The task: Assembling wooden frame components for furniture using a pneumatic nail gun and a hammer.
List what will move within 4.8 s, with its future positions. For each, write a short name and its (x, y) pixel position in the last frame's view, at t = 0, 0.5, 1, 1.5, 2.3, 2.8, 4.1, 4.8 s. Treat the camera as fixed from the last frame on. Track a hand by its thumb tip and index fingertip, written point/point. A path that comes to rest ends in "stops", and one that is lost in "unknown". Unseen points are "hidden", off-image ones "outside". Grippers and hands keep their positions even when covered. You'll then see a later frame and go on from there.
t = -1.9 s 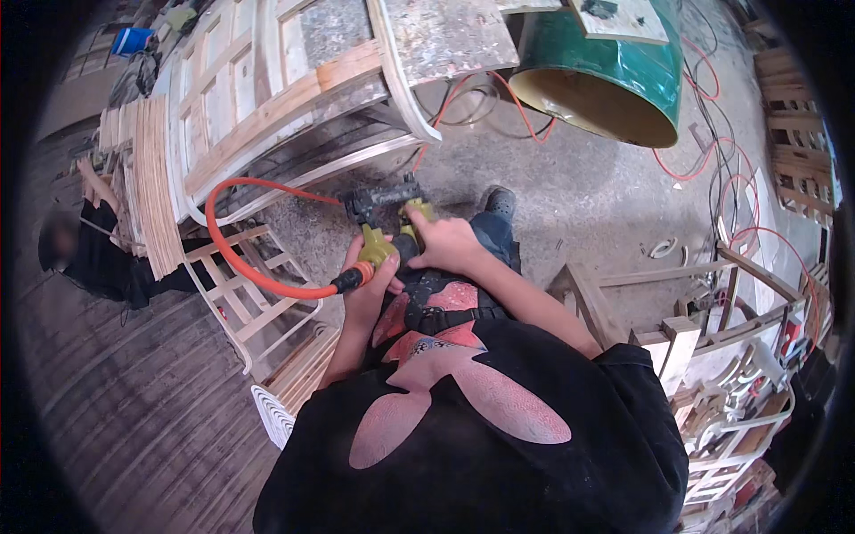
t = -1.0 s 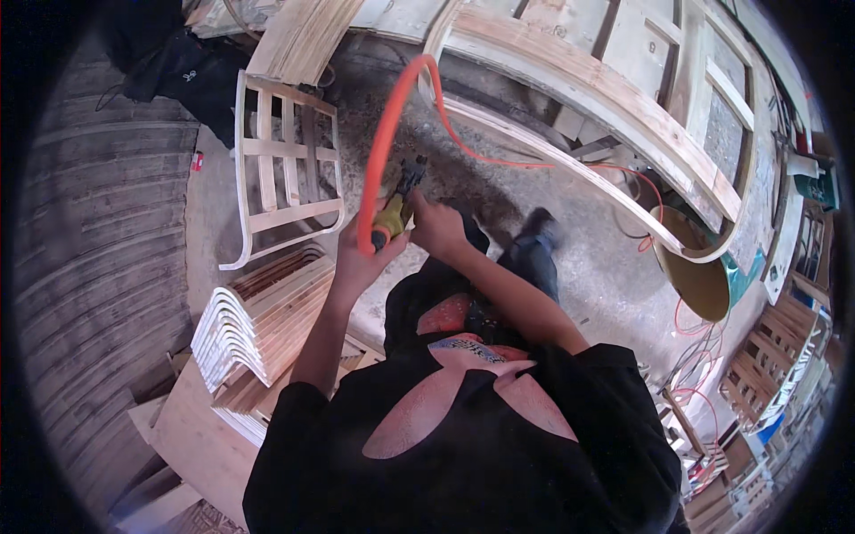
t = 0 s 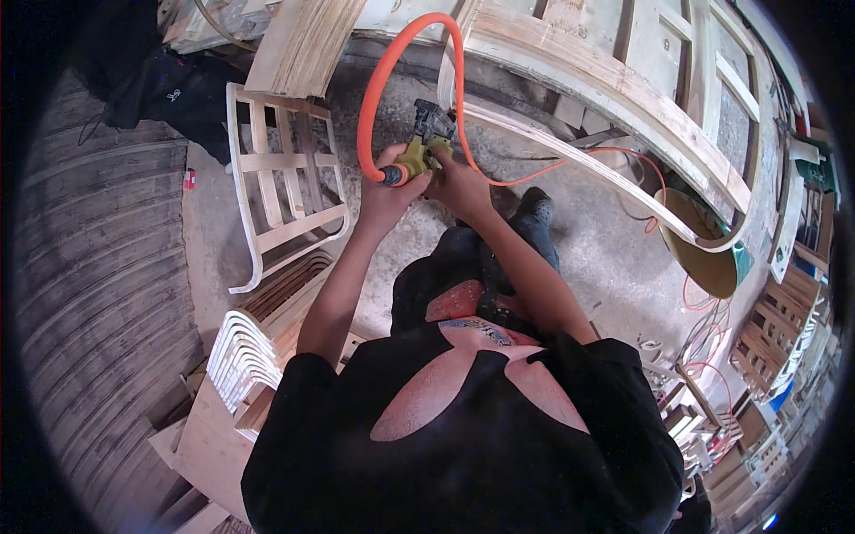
green pneumatic nail gun with orange hose: (421, 144) (418, 149) (418, 145) (413, 146) (408, 182) (479, 260) (762, 195) (761, 198)
left hand: (426, 177)/(409, 153) (422, 180)/(406, 158) (421, 181)/(405, 157) (416, 182)/(400, 159) (412, 208)/(399, 192) (418, 281)/(413, 275) (494, 298)/(489, 297) (481, 162)/(472, 155)
right hand: (424, 191)/(435, 149) (419, 196)/(431, 152) (418, 194)/(429, 151) (416, 192)/(428, 149) (410, 227)/(412, 193) (494, 284)/(492, 266) (767, 226)/(764, 217) (767, 214)/(771, 210)

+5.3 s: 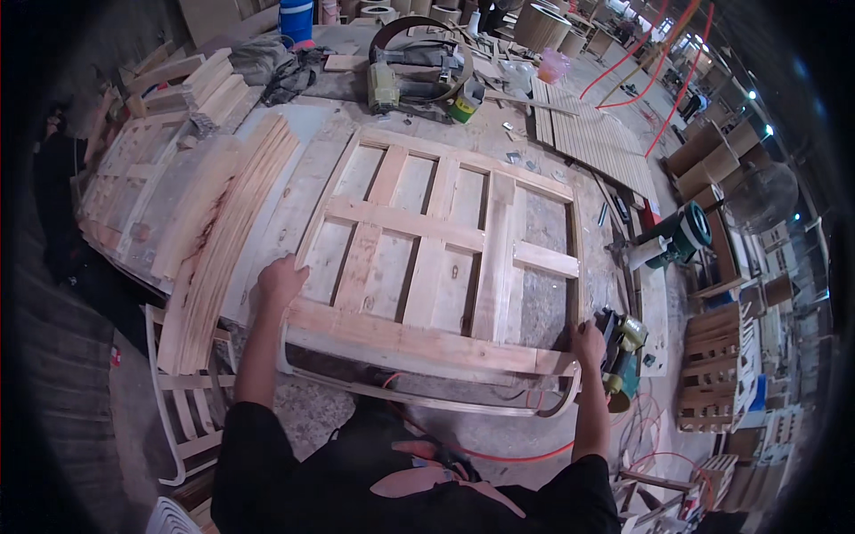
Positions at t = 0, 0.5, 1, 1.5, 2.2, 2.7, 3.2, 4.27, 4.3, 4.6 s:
curved pale wooden lattice frame: (434, 247) (435, 276) (435, 363) (299, 509) outside hidden hidden hidden hidden hidden
left hand: (305, 268)/(288, 264) (284, 315)/(271, 314) (275, 476)/(268, 477) outside outside unknown
right hand: (574, 326)/(583, 332) (590, 361)/(599, 370) (613, 386)/(623, 393) (538, 411)/(554, 408) (193, 494)/(193, 482) (155, 488)/(157, 483) (154, 485)/(156, 481) (164, 509)/(170, 509) (163, 512)/(168, 511) outside

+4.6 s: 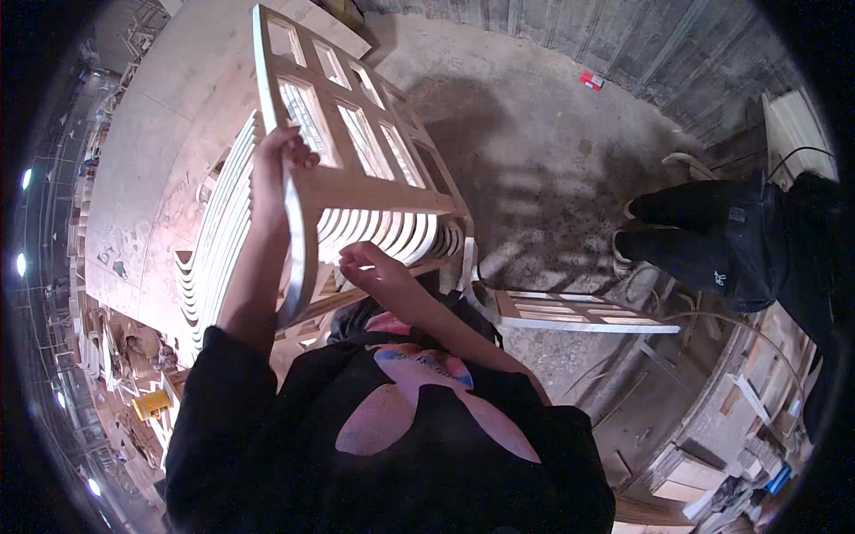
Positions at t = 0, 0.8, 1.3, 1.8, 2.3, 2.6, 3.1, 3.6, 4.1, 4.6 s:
curved pale wooden lattice frame: (354, 140) (405, 145) (422, 155) (431, 160) (427, 173) (419, 183) (445, 194) (434, 190) (422, 186) (417, 179)
left hand: (293, 135)/(286, 145) (383, 133)/(390, 109) (383, 114)/(395, 109) (388, 118)/(397, 111) (377, 121)/(387, 114) (395, 124)/(398, 123) (408, 151)/(419, 142) (385, 124)/(395, 121) (383, 113)/(386, 114) (384, 122)/(383, 120)
right hand: (345, 269)/(343, 262) (415, 229)/(424, 231) (434, 227)/(446, 229) (451, 229)/(462, 231) (485, 323)/(494, 314) (498, 337)/(509, 331) (468, 306)/(487, 310) (428, 289)/(440, 299) (404, 277)/(417, 277) (437, 278)/(426, 282)

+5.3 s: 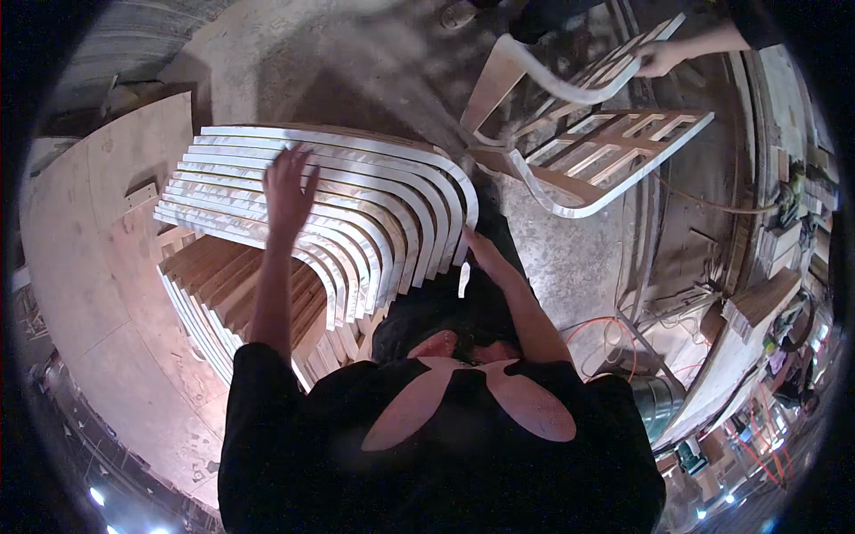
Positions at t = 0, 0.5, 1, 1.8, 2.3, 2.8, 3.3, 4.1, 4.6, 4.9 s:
curved wooden lattice frame: (612, 154) (612, 154) (612, 154) (612, 154) (612, 154) (612, 154) (612, 154) (629, 142) stops
curved wooden lattice frame with dark slat: (574, 80) (574, 80) (574, 80) (609, 91) (602, 88) (595, 94) (608, 108) (619, 122) (613, 126) (614, 127)
left hand: (316, 169)/(308, 150) (356, 278)/(355, 272) (357, 279)/(353, 273) (596, 158)/(593, 125) (588, 125)/(569, 103) (599, 104)/(588, 120) (610, 119)/(603, 138) (610, 134)/(599, 145) (605, 128)/(606, 157) (603, 134)/(603, 159)
right hand: (465, 227)/(458, 233) (482, 221)/(476, 218) (530, 259)/(535, 259) (589, 373)/(585, 374) (526, 332)/(520, 332) (570, 311)/(562, 310) (563, 309)/(557, 311) (572, 307)/(565, 309) (561, 309)/(557, 308) (560, 311)/(555, 310)

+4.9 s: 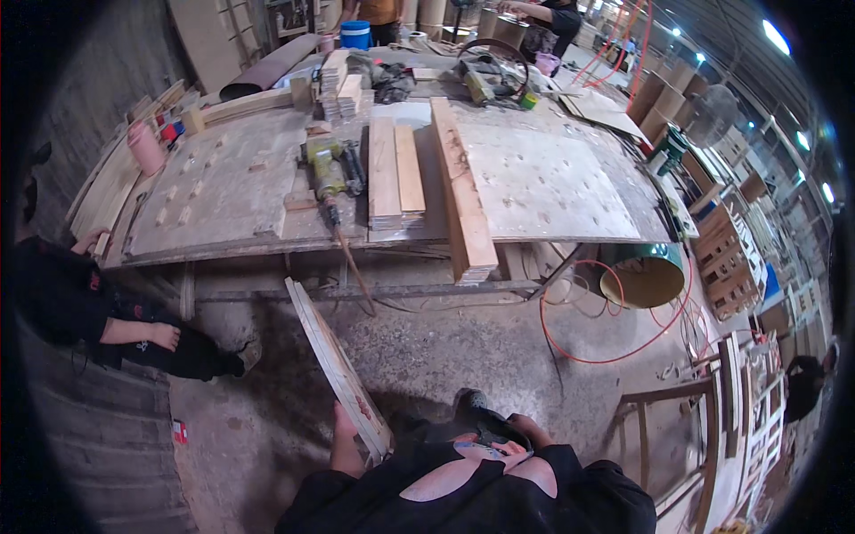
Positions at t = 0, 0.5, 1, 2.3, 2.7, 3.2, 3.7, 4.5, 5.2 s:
curved wooden lattice frame: (345, 367) (346, 362) (361, 371) (434, 370) (454, 401) (458, 412) (450, 416) (484, 399) (452, 431)
curved wooden lattice frame with dark slat: (334, 371) (337, 366) (354, 372) (416, 375) (437, 401) (443, 407) (438, 406) (485, 384) (446, 409)
left hand: (337, 394)/(357, 399) (342, 396)/(365, 400) (362, 403)/(386, 409) (456, 431)/(455, 434) (450, 406)/(445, 406) (447, 436)/(435, 436) (444, 447)/(430, 450) (446, 415)/(449, 432) (397, 440)/(394, 451)
right hand: (503, 425)/(507, 422) (511, 418)/(513, 419) (513, 409)/(515, 409) (592, 323)/(587, 323) (487, 349)/(480, 340) (515, 299)/(513, 287) (491, 401)/(482, 385) (528, 383)/(533, 358) (464, 385)/(452, 380)

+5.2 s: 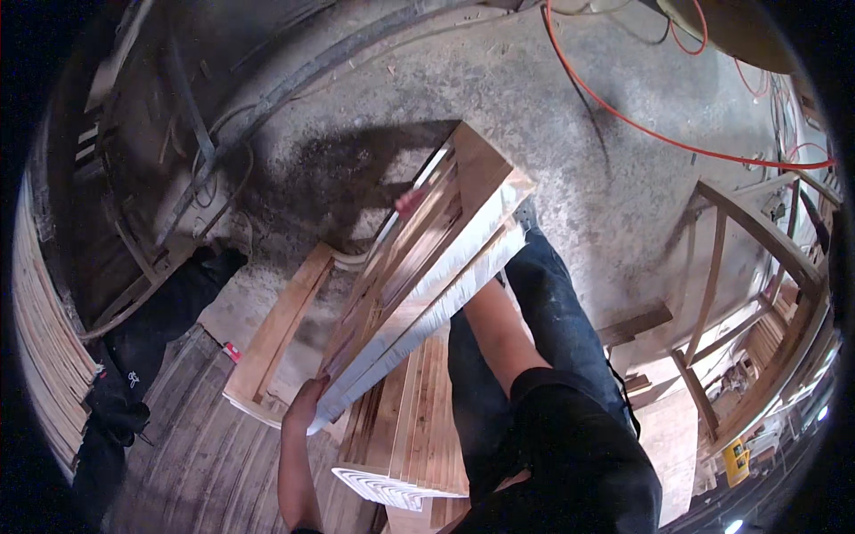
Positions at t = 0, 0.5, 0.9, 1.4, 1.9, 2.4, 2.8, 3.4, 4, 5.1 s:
curved wooden lattice frame: (421, 294) (577, 368) hidden hidden hidden hidden hidden hidden hidden hidden
curved wooden lattice frame with dark slat: (401, 267) (573, 370) hidden hidden hidden hidden hidden hidden hidden hidden
left hand: (321, 379)/(332, 379) (378, 461)/(384, 430) outside (177, 474)/(298, 444) (114, 186)/(168, 161) (208, 284)/(229, 257) (123, 362)/(143, 329) unknown
right hand: (417, 220)/(400, 210) (651, 226)/(630, 201) unknown

